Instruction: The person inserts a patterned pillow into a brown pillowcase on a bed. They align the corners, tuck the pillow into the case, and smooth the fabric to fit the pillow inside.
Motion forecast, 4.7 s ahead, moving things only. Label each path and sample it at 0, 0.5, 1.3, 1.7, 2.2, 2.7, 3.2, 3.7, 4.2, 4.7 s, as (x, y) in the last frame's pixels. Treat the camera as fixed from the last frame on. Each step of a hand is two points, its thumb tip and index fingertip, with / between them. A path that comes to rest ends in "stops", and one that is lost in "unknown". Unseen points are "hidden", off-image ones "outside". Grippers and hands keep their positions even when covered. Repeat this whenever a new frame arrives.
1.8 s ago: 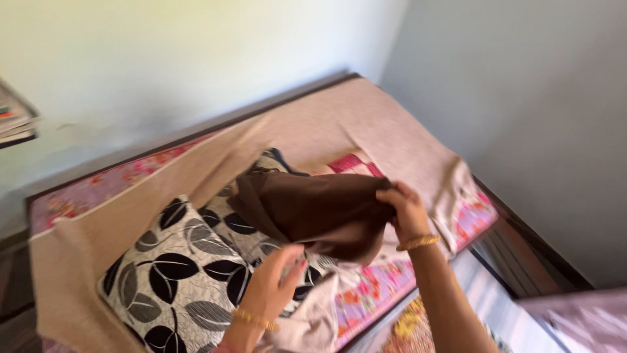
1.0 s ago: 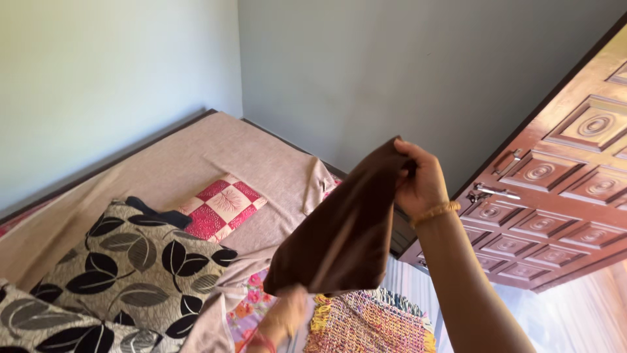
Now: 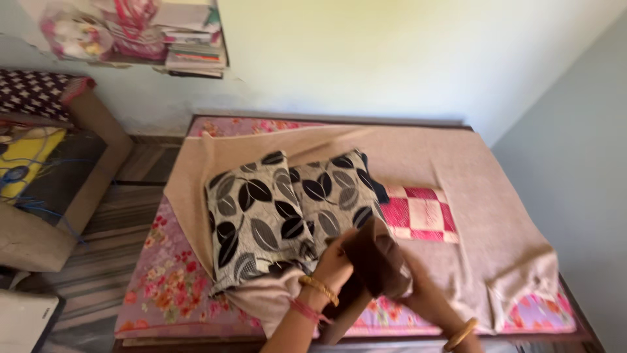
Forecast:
brown pillowcase: (370, 267) (353, 229) (238, 291) (280, 228) (344, 193) (328, 206) (333, 206) (320, 192) (414, 205) (471, 187)
left hand: (364, 244)/(366, 229) (241, 206)/(245, 210) (205, 238)/(207, 242) (210, 225)/(212, 226) (333, 233)/(316, 210) (306, 162)/(311, 159) (299, 165)/(302, 162) (276, 149)/(275, 146) (386, 162)/(391, 164) (462, 128)/(457, 129)
right hand: (381, 295)/(384, 254) (363, 197)/(376, 189) (251, 292)/(237, 285) (301, 217)/(305, 208) (364, 170)/(349, 178) (341, 207)/(341, 188) (344, 207)/(344, 195) (355, 217)/(356, 205) (453, 231)/(468, 194) (558, 220)/(557, 210)

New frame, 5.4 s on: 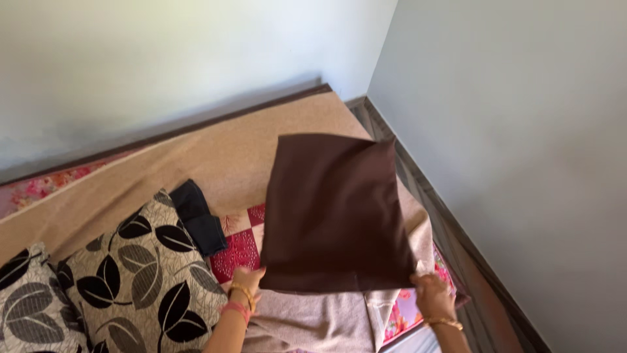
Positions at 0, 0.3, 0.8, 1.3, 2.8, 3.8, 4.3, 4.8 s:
brown pillowcase: (336, 216) (329, 232) (331, 210) stops
black and grey leaf-patterned pillow: (34, 314) (34, 314) (34, 314) (44, 329) (114, 324) (108, 301) (118, 300) (310, 295)
left hand: (264, 267)/(254, 270) (274, 281)/(257, 270) (131, 325)/(109, 320) outside (132, 340)/(113, 322) (25, 339)/outside (136, 305)/(136, 312) (246, 276)/(243, 287)
right hand: (419, 291)/(411, 277) (354, 282)/(356, 266) (205, 326)/(207, 312) (141, 338)/(188, 316) (185, 315)/(200, 277) (191, 265)/(208, 247) (215, 288)/(232, 280) (381, 302)/(386, 302)

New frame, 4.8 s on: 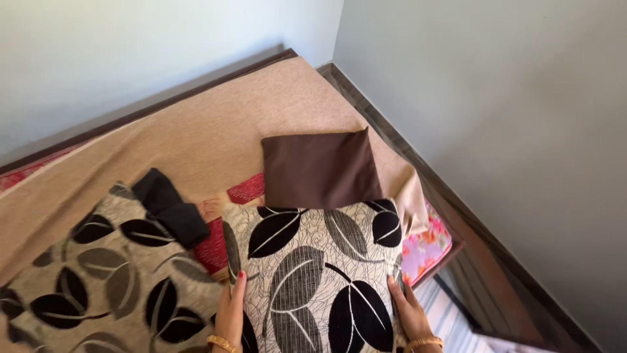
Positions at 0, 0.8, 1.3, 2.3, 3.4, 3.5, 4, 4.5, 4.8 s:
brown pillowcase: (321, 178) (321, 178) (321, 178) (321, 178) (304, 135) (295, 103) (269, 164) stops
black and grey leaf-patterned pillow: (315, 289) (347, 272) (351, 267) (336, 307) (334, 280) (334, 280) (334, 280) (344, 289) (324, 264)
left hand: (238, 278)/(236, 292) (288, 268)/(279, 278) (275, 264)/(264, 267) (261, 302)/(261, 309) (215, 123)/(205, 123) (192, 94)/(184, 97) (225, 229)/(224, 241) (281, 276)/(263, 288) (259, 240)/(248, 255)
right hand: (395, 285)/(398, 284) (394, 260)/(400, 264) (408, 250)/(408, 267) (398, 300)/(394, 302) (378, 119)/(376, 113) (375, 73)/(378, 71) (358, 204)/(367, 197) (399, 248)/(393, 252) (363, 198)/(365, 212)

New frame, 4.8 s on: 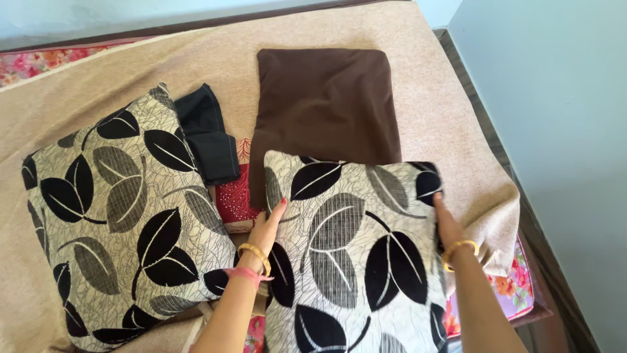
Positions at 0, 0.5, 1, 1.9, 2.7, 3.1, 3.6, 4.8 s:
brown pillowcase: (326, 118) (326, 118) (326, 118) (300, 109) (289, 119) (289, 119) (296, 117) (302, 121)
black and grey leaf-patterned pillow: (355, 265) (346, 252) (343, 251) (337, 247) (337, 249) (341, 241) stops
left hand: (285, 205)/(271, 214) (292, 174)/(258, 165) (267, 178)/(265, 174) (253, 165)/(254, 157) (256, 151)/(251, 150) (255, 150)/(253, 144) (246, 156)/(240, 153) (258, 176)/(260, 171)
right hand: (435, 198)/(429, 215) (345, 179)/(356, 156) (294, 175)/(312, 153) (288, 179)/(305, 161) (292, 180)/(300, 164) (276, 151)/(278, 145) (275, 153)/(277, 148) (295, 154)/(298, 145)

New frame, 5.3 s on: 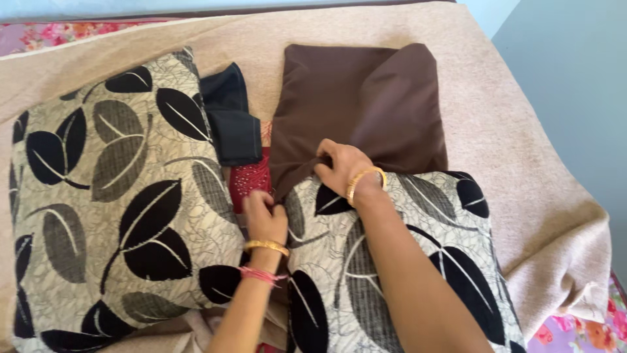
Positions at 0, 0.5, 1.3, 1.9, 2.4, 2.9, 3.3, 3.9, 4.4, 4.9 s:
brown pillowcase: (359, 114) (367, 119) (360, 126) (364, 123) (364, 125) (367, 136) (364, 140) (369, 158) (380, 154) (381, 159)
black and grey leaf-patterned pillow: (397, 275) (397, 275) (397, 275) (397, 275) (397, 275) (397, 275) (397, 275) (383, 302) (386, 292) (386, 290)
left hand: (279, 204)/(272, 198) (322, 178)/(323, 168) (320, 179)/(322, 169) (323, 176)/(320, 165) (325, 176)/(319, 165) (323, 177)/(318, 168) (323, 178)/(318, 171) (322, 192)/(319, 188) (332, 192)/(315, 199) (333, 199)/(303, 206)
right hand: (321, 167)/(324, 156) (347, 164)/(344, 151) (449, 162)/(449, 156) (461, 156)/(473, 158) (488, 166)/(485, 160) (493, 194)/(495, 191) (474, 179)/(472, 172) (461, 212)/(466, 211) (457, 212)/(462, 208) (447, 211)/(464, 225)

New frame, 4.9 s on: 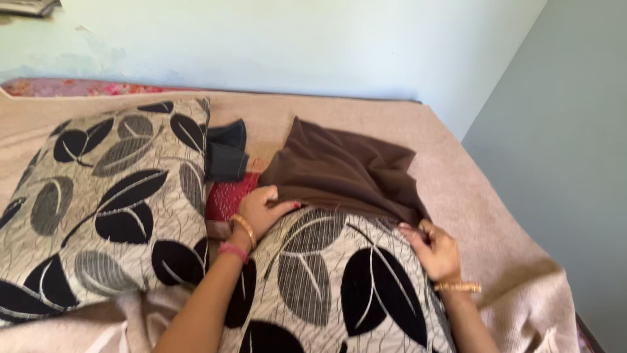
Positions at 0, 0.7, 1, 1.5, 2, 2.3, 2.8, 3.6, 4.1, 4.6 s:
brown pillowcase: (341, 175) (341, 176) (337, 174) (342, 176) (336, 185) (327, 189) (329, 194) (363, 167) (272, 60) (213, 92)
black and grey leaf-patterned pillow: (333, 289) (334, 301) (330, 306) (312, 319) (312, 319) (312, 319) outside outside outside (171, 335)
left hand: (295, 206)/(267, 210) (287, 213)/(262, 215) (280, 213)/(265, 212) (259, 205)/(250, 203) (246, 213)/(244, 214) (243, 224)/(242, 226) (370, 252)/(364, 230) (335, 195)/(321, 174) (225, 132)/(227, 133) (190, 128)/(148, 96)
right hand: (403, 231)/(422, 249) (409, 238)/(419, 246) (411, 237)/(419, 241) (317, 212)/(321, 201) (303, 217)/(310, 219) (330, 241)/(334, 227) (414, 248)/(416, 241) (428, 234)/(406, 229) (236, 185)/(301, 144) (254, 150)/(251, 126)

